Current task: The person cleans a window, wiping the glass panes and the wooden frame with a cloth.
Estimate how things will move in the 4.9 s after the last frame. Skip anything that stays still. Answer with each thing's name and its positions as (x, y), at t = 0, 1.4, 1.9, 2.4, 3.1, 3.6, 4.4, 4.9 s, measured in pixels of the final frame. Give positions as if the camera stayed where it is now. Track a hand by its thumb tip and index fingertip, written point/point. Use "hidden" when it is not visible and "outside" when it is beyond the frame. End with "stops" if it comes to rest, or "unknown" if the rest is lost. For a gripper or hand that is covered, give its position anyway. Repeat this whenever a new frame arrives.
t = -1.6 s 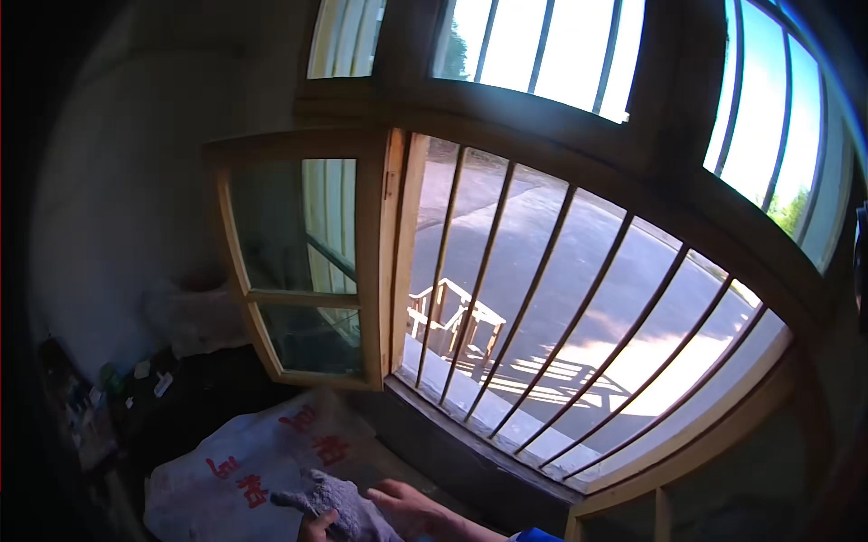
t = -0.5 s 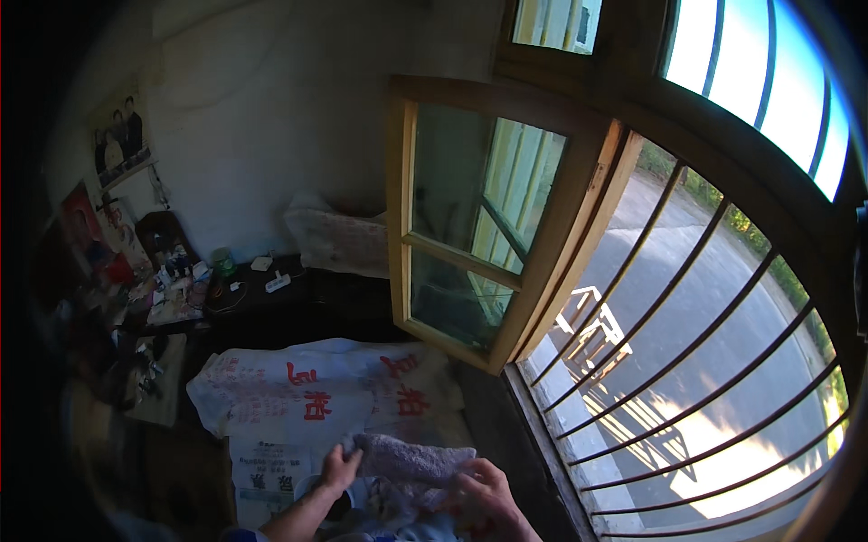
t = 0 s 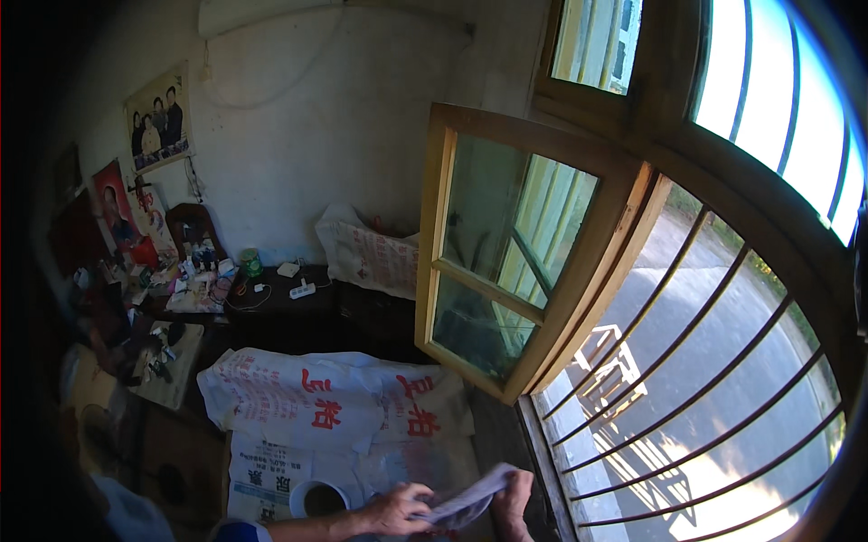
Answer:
purple-gray cloth: (468, 500) (517, 523) (515, 488) (531, 467) (620, 339) (498, 340) (556, 304) (516, 310)
wood-framed glass window sash: (513, 253) (513, 253) (513, 253) (513, 240) (515, 287) (503, 279) (508, 281) (498, 273)
left hand: (424, 530)/(433, 515) (366, 465)/(366, 462) (411, 268)/(400, 261) (420, 212)/(426, 216) (401, 359)/(404, 310) (411, 402)/(412, 354) (388, 406)/(392, 358) (360, 384)/(374, 344)
right hand: (492, 483)/(493, 480) (489, 529)/(479, 515) (539, 412)/(532, 389) (569, 326)/(565, 298) (530, 314)/(537, 281) (541, 293)/(554, 267) (521, 306)/(525, 283) (574, 306)/(568, 283)

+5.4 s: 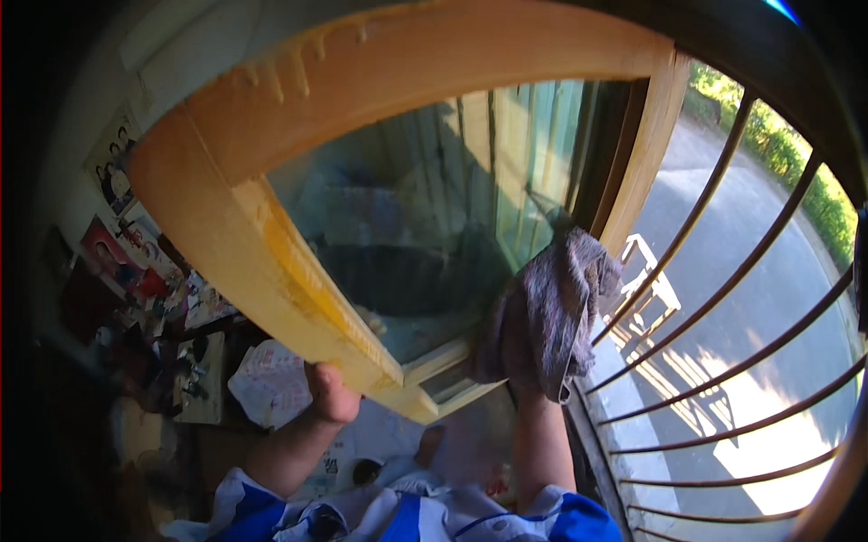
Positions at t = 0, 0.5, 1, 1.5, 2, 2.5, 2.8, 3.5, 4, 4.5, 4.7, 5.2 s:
purple-gray cloth: (553, 314) (455, 403) (556, 333) (424, 369) (409, 327) (452, 403) (549, 334) (448, 404) (551, 339) (462, 419) (498, 474) (493, 481)
wood-framed glass window sash: (434, 224) (444, 224) (439, 220) (412, 188) (425, 182) (421, 194) (398, 204) (416, 210) (419, 212) (443, 232) (484, 250) (484, 250)
left hand: (313, 376)/(340, 313) (306, 371)/(348, 301) (300, 346)/(340, 284) (303, 324)/(335, 274) (309, 344)/(337, 288) (297, 352)/(343, 293) (292, 359)/(336, 294) (286, 361)/(343, 297) (289, 347)/(346, 286) (287, 342)/(321, 285) (378, 474)/(364, 420) (452, 477)/(461, 443)
right hand: (571, 284)/(554, 254) (512, 391)/(507, 361) (534, 325)/(540, 312) (439, 333)/(444, 322) (393, 359)/(400, 350) (434, 385)/(442, 375) (522, 314)/(536, 295) (411, 405)/(410, 365) (519, 315)/(535, 298) (422, 415)/(426, 396) (444, 465)/(450, 442) (486, 489)/(479, 465)

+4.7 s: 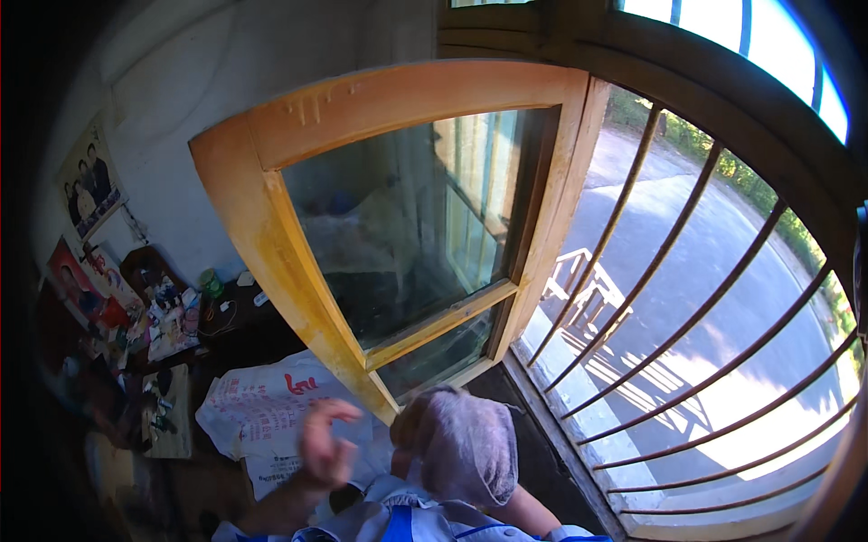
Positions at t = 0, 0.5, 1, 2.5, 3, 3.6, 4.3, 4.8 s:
purple-gray cloth: (458, 444) (458, 462) (497, 411) (290, 114) (563, 116) (501, 315) (526, 165) (510, 322)
wood-framed glass window sash: (414, 244) (414, 244) (414, 244) (433, 230) (401, 230) (395, 223) (399, 228) (409, 221)
left hand: (355, 449)/(340, 403) (421, 458)/(425, 426) (467, 466)/(463, 406) (284, 294)/(287, 254) (263, 265)/(290, 243) (257, 251)/(296, 237) (258, 240)/(295, 228) (257, 236)/(295, 222)
right hand: (411, 439)/(414, 418) (454, 473)/(445, 452) (485, 434)/(493, 392) (288, 180)/(290, 101) (570, 115)/(600, 94) (498, 327)/(510, 310) (528, 167)/(533, 143) (502, 341)/(510, 323)

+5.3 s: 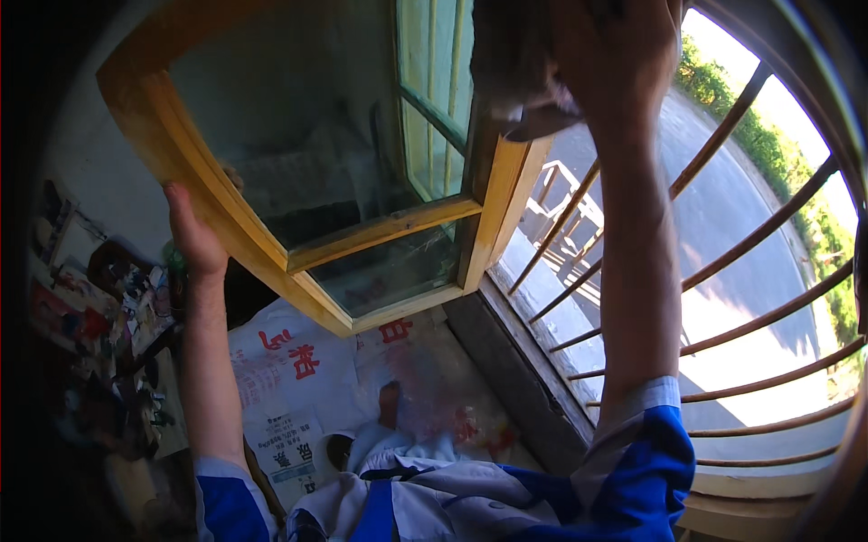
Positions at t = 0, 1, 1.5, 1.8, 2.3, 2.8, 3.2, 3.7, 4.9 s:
purple-gray cloth: (522, 68) (473, 281) (497, 126) (479, 181) outside (456, 81) (148, 100) (312, 250) (404, 292)
wood-framed glass window sash: (339, 149) (353, 143) (333, 136) (337, 132) (314, 143) (312, 149) (294, 135) (317, 111) (326, 147)
left hand: (164, 187)/(206, 154) (169, 203)/(208, 168) (167, 213)/(212, 175) (171, 212)/(217, 178) (174, 239)/(197, 192) (179, 247)/(202, 191) (181, 237)/(192, 188) (170, 239)/(213, 184) (147, 246)/(156, 190)
right hand: outside (476, 276)/(486, 259) (485, 153)/(488, 120) (466, 208)/(474, 172) outside (478, 47)/(496, 25) (139, 143)/(141, 51) (298, 295)/(282, 250) (365, 329)/(365, 297)

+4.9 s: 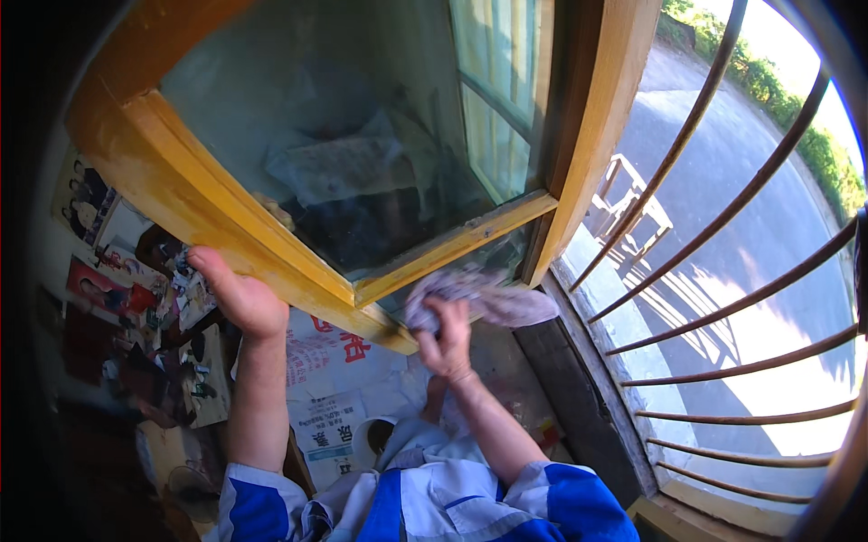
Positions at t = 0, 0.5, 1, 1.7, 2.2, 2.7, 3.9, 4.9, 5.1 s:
purple-gray cloth: (468, 295) (514, 266) (483, 304) (510, 278) (533, 256) (513, 295) (527, 262) (518, 296) (510, 308)
wood-framed glass window sash: (387, 142) (380, 147) (383, 149) (361, 163) (352, 164) (363, 159) (359, 162) (357, 173) (362, 177)
left hand: (184, 257)/(195, 192) (179, 264)/(186, 200) (181, 277)/(196, 212) (389, 340)/(390, 311) (383, 347)/(379, 316) (393, 353)/(390, 318) (394, 357)/(390, 326) stops
right hand: (424, 330)/(427, 298) (483, 289)/(502, 260) (452, 328)/(464, 301) unknown

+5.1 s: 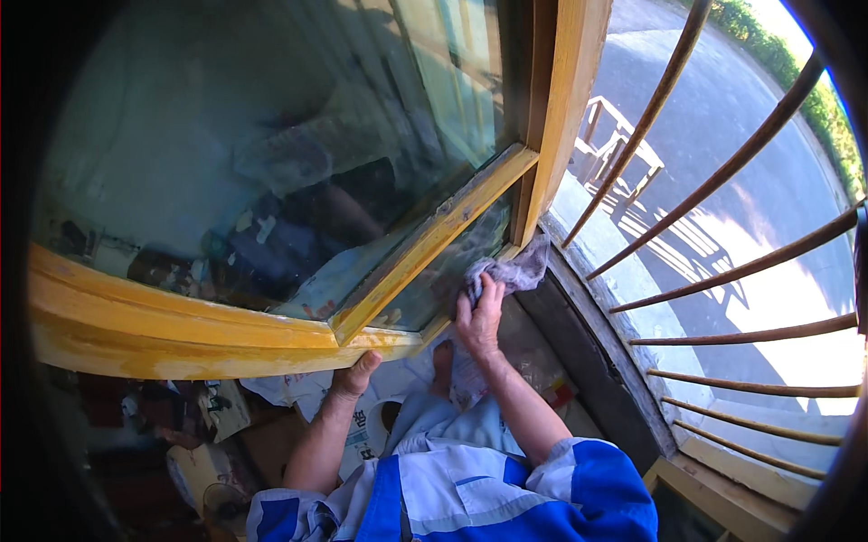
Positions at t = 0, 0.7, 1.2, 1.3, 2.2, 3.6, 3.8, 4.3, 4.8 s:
purple-gray cloth: (502, 275) (466, 298) (436, 327) (410, 333) (440, 333) (517, 261) (512, 264) (484, 305) (503, 260)
wood-framed glass window sash: (312, 160) (305, 154) (303, 159) (300, 163) (306, 161) (324, 182) (324, 176) (312, 158) (310, 160)
left hand: (374, 357)/(373, 314) (372, 354)/(366, 311) (376, 355)/(374, 320) (379, 359)/(375, 318) (370, 375)/(376, 314) (372, 373)/(372, 322) stops
right hand: (464, 297)/(480, 275) (472, 293)/(481, 273) (426, 335)/(433, 319) (401, 362)/(406, 338) (428, 361)/(427, 340) (524, 260)/(537, 242) (500, 274)/(516, 254) (490, 298)/(497, 280) (497, 280)/(502, 256)

